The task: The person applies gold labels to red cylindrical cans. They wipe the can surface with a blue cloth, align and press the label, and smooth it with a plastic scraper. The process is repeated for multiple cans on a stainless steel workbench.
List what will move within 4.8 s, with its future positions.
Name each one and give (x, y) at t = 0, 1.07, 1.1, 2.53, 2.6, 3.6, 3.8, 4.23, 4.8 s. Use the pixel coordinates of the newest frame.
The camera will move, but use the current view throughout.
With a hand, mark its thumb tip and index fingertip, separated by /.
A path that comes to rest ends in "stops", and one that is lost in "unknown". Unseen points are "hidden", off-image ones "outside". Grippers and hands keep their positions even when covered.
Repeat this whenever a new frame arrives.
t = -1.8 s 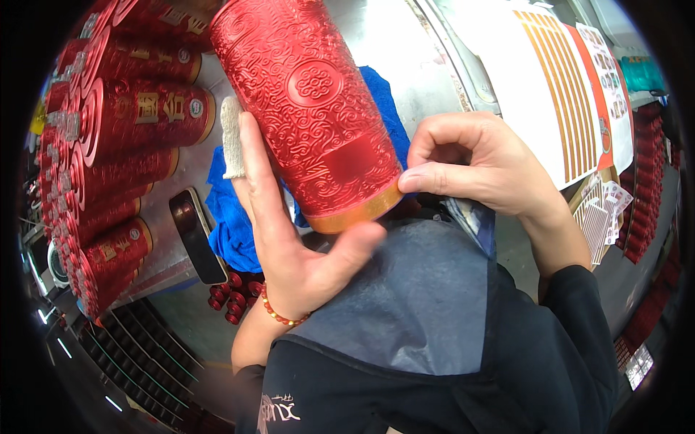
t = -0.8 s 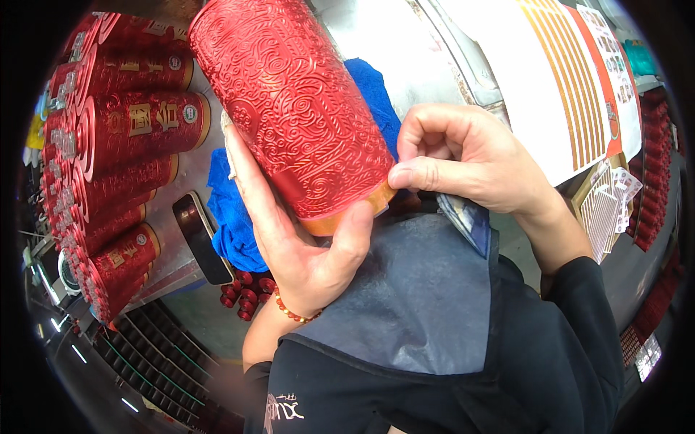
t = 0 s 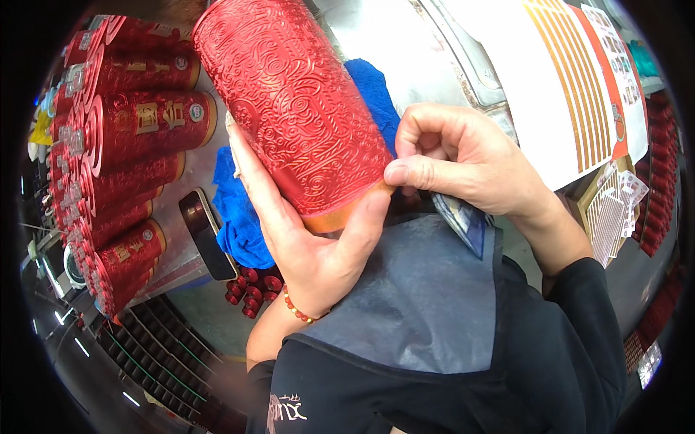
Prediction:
red embossed cylindrical bottle: (295, 109) (295, 108) (295, 104) (309, 75) (304, 69) (299, 78) (304, 118) (297, 98) (292, 124)
blue plastic scraper: (463, 220) (359, 192) (365, 194) (361, 205) (362, 205) (375, 214) (373, 211) stops
gold strip label: (342, 215) (328, 216) (331, 216) (346, 200) (346, 202) (348, 201) (341, 207) (339, 208) (329, 218)
left hand: (372, 193)/(236, 127) (299, 104)/(223, 57) (300, 101)/(227, 54) (333, 65)/(208, 20) (338, 64)/(207, 19) (326, 57)/(191, 34) (299, 72)/(232, 9) (336, 74)/(199, 10) (304, 83)/(215, 14)
right hand: (389, 176)/(410, 168) (399, 257)/(356, 251) (412, 246)/(368, 238) (405, 250)/(357, 241) (408, 251)/(361, 240) (416, 239)/(371, 233) (417, 234)/(370, 231) (426, 222)/(373, 222) (416, 227)/(367, 221)

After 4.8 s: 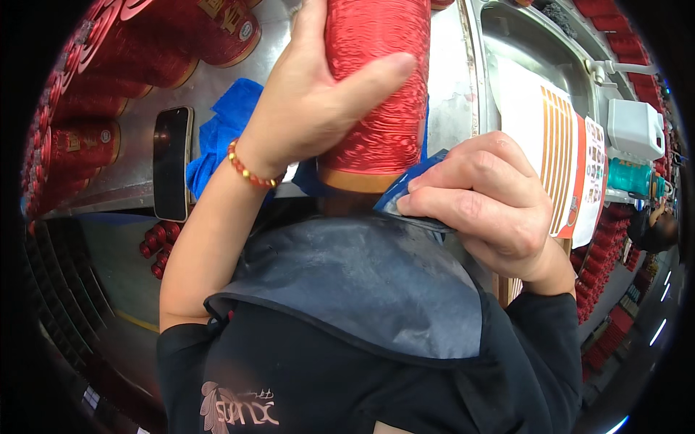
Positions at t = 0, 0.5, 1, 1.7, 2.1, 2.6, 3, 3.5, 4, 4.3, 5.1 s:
red embossed cylindrical bottle: (377, 87) (372, 92) (371, 83) (368, 87) (397, 72) (387, 77) (392, 78) (384, 73) (380, 67) (372, 81) (372, 73)
blue plastic scraper: (408, 187) (409, 192) (413, 187) (406, 183) (404, 182) (406, 183) (409, 183) (408, 183) (435, 187) (461, 182) (437, 189)
gold strip label: (361, 181) (362, 182) (364, 184) (355, 183) (368, 181) (366, 181) (385, 181) (368, 183) (368, 183) (373, 179) (376, 182)
left hand: (419, 66)/outside (418, 68)/outside (395, 67)/outside (390, 64)/outside (405, 66)/outside (420, 70)/outside (424, 103)/outside (412, 80)/outside (394, 70)/outside (360, 59)/outside (381, 88)/outside
right hand: (435, 215)/(408, 194) (425, 220)/(411, 196) (431, 217)/(418, 196) (426, 221)/(416, 194) (421, 219)/(410, 195) (421, 223)/(408, 199) (420, 226)/(408, 203) (423, 217)/(409, 196) (422, 198)/(434, 169) (442, 177)/(449, 168) (423, 183)/(435, 170)

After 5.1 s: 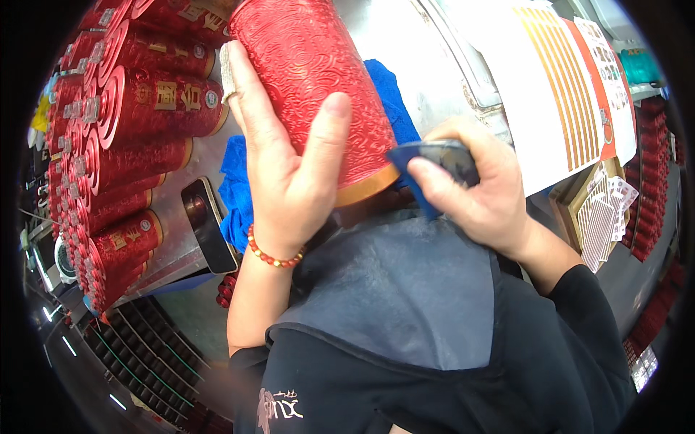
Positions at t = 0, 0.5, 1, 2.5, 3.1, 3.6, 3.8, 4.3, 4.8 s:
red embossed cylindrical bottle: (315, 92) (317, 87) (322, 96) (303, 101) (310, 104) (327, 87) stops
blue plastic scraper: (434, 168) (395, 174) (430, 181) (606, 55) (604, 25) (647, 90) (560, 33) (417, 23) (393, 27)
gold strip label: (367, 188) (348, 193) (361, 188) (344, 188) (354, 190) (370, 188) (366, 189) (388, 184) (384, 185)
gold Chinese character label: hidden hidden hidden hidden (589, 16) (495, 65) (357, 84) (342, 78) (330, 84)
left hand: (328, 102)/(245, 47) (351, 78)/(240, 37) (297, 81)/(253, 44) (310, 183)/(260, 132) (333, 176)/(256, 126) (396, 183)/(267, 81) (396, 186)/(270, 76) (389, 131)/(265, 75) (363, 139)/(266, 70)
right hand: (418, 168)/(425, 149) (413, 211)/(384, 198) (429, 197)/(408, 193) (588, 34)/(582, 16) outside (559, 17)/outside (384, 2)/(345, 3) (316, 23)/(308, 19) (300, 33)/(276, 31)

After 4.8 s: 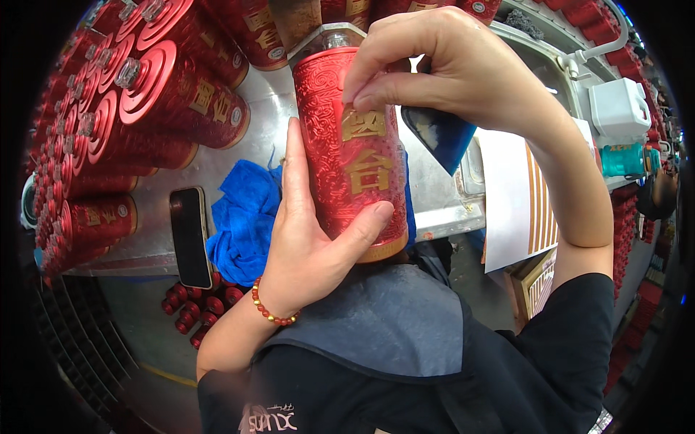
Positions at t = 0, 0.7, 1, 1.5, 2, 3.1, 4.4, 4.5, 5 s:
blue plastic scraper: (440, 136) (434, 138) (431, 138) (427, 118) (436, 173) (435, 175) (432, 161) stops
left hand: (373, 207)/(306, 116) (371, 183)/(299, 114) (360, 167)/(305, 108) (355, 153)/(290, 102) (339, 119)/(292, 74) (354, 87)/(325, 60) (339, 88)/(317, 56) (342, 91)/(318, 56) (334, 84)/(320, 56)
right hand: (367, 109)/(346, 96) (363, 103)/(354, 92) (361, 102)/(352, 91) (370, 61)/(355, 26) (375, 131)/(374, 62) (368, 134)/(367, 62) (366, 102)/(361, 62) (363, 99)/(358, 64) (359, 96)/(355, 65)

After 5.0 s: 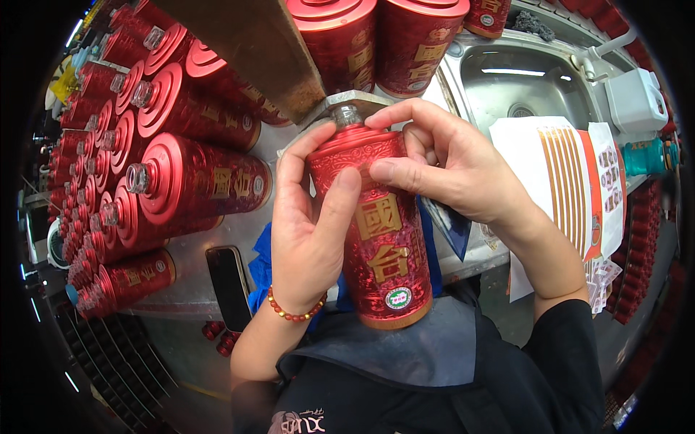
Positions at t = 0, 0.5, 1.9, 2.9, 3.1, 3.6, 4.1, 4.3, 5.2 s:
blue plastic scraper: (450, 228) (457, 248) (470, 236) (426, 264) (427, 148) (381, 309) (412, 194) (425, 132) (424, 258)
gold strip label: (397, 320) (395, 321) (403, 316) (416, 311) (413, 315) (402, 318) (391, 320) stops
gold Chinese character label: (383, 237) (385, 235) (378, 219) (381, 217) (384, 222) (393, 226) (392, 246) (387, 233) (362, 232)
left hand: (348, 169)/(330, 125) (354, 205)/(305, 147) (393, 281)/(318, 196) (404, 289)/(318, 203) (411, 296)/(319, 205) (416, 308)/(328, 212) (414, 313)/(326, 214) (412, 309)/(319, 214) (402, 316)/(308, 211)
right hand: (376, 174)/(367, 129) (390, 199)/(384, 128) (461, 174)/(420, 176) (428, 265)/(417, 227) (420, 201)/(399, 176) (417, 295)/(386, 299) (409, 255)/(376, 253) (433, 196)/(403, 173) (444, 272)/(431, 256)

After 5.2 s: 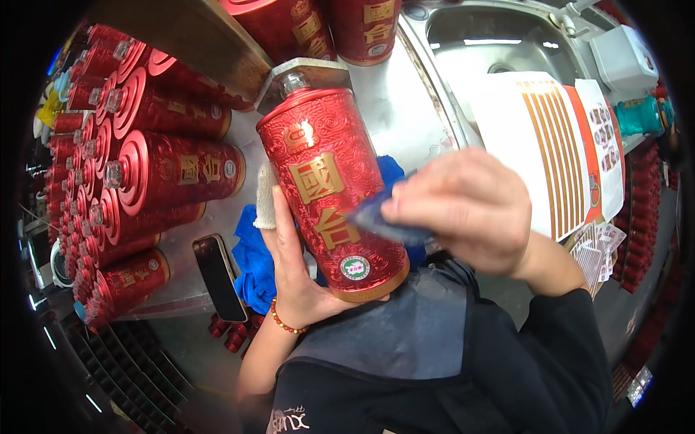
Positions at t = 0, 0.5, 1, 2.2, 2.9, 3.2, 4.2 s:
red embossed cylindrical bottle: (335, 193) (331, 190) (331, 201) (314, 142) (314, 142) (314, 142) (333, 195)
blue plastic scraper: (389, 219) (370, 268) (344, 171) hidden (544, 166) (517, 164) (347, 151)
blue cloth: (254, 260) (254, 260) (254, 260) (268, 252) (377, 189) (378, 179) (285, 217)
gold strip label: (372, 290) (354, 295) (367, 293) (355, 294) (355, 294) (355, 294) (380, 292)
gold Chinese character label: (326, 201) (325, 199) (340, 198) (342, 193) (342, 193) (341, 201) (341, 221)
left hand: (387, 290)/(271, 185) (385, 285)/(272, 185) (393, 271)/(279, 180) (295, 264)/(278, 234) (387, 247)/(406, 180) (378, 218)/(402, 166) (248, 191)/(269, 152)
right hand: (416, 235)/(394, 215) (409, 251)/(386, 243) (388, 260)/(356, 256) (418, 333)/(395, 324) (522, 186)/(541, 151) (495, 183)/(512, 145) (349, 194)/(319, 163)

